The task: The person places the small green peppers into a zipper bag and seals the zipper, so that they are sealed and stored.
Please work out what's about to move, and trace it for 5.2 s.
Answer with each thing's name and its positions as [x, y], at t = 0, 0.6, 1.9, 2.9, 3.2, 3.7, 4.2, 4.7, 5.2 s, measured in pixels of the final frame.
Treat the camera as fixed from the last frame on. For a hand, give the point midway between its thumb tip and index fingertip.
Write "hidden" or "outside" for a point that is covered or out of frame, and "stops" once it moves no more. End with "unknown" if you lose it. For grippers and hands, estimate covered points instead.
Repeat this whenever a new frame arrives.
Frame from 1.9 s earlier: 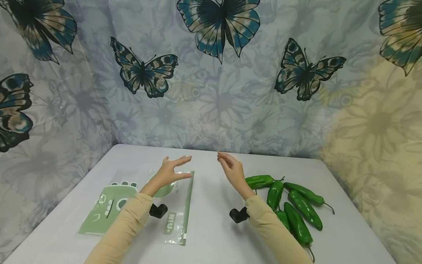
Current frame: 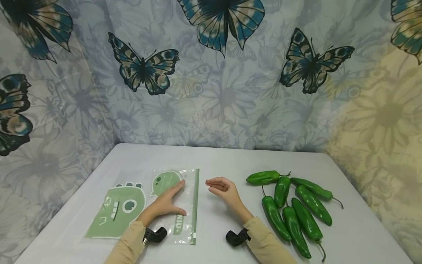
left hand: [191, 198] [192, 201] [192, 198] [199, 198] [201, 199] [199, 198] [195, 195] [190, 190] [186, 189]
right hand: [214, 187] [210, 193] [201, 199] [194, 203] [193, 201] [193, 199] [193, 195] stops

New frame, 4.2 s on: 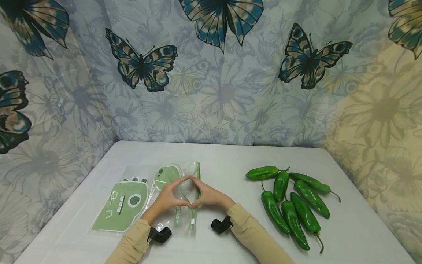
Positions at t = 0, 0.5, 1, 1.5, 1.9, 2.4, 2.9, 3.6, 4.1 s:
left hand: [195, 191] [190, 186] [187, 185] stops
right hand: [193, 192] [194, 191] [195, 190] [195, 189] [195, 187] [202, 186] [222, 178] [256, 180] [270, 187]

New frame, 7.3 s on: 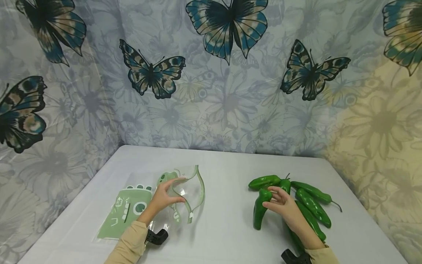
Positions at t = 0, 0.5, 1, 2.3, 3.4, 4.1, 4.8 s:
small green pepper: [260, 208] [260, 206] [256, 201] [243, 191] [226, 184] [215, 181] [203, 187]
left hand: [191, 191] [191, 191] [192, 190] [192, 191] [193, 190] [185, 183] [185, 184]
right hand: [271, 196] [272, 196] [272, 192] [257, 186] [242, 182] [232, 178] [219, 184]

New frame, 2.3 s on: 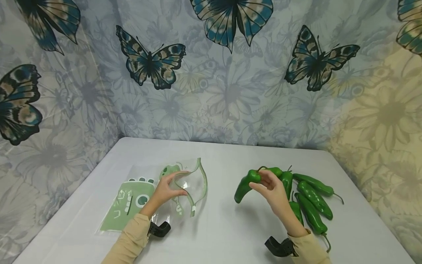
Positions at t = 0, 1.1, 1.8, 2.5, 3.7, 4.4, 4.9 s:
small green pepper: [245, 185] [228, 178] [217, 175] [205, 181] [193, 192] [189, 197] [187, 198]
left hand: [194, 185] [194, 183] [186, 177] stops
right hand: [259, 180] [244, 175] [234, 172] [221, 178] [210, 184] [206, 187] [205, 189]

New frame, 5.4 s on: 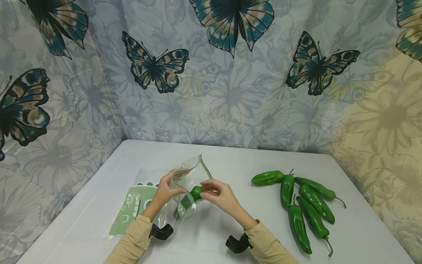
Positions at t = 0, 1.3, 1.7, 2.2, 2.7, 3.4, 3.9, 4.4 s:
small green pepper: [187, 200] [185, 205] [183, 206] [182, 208] [180, 210] [182, 210] [181, 207] [181, 207]
right hand: [206, 190] [207, 192] [206, 192] [204, 194] [202, 197] [207, 194] [217, 187] [231, 188]

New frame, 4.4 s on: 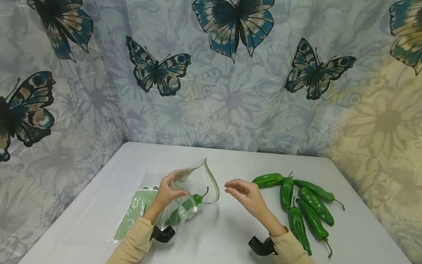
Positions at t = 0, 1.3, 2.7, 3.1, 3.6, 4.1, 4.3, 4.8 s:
right hand: [233, 189] [292, 192] [298, 200] [300, 203] [299, 207] [300, 211] [302, 212] [299, 205]

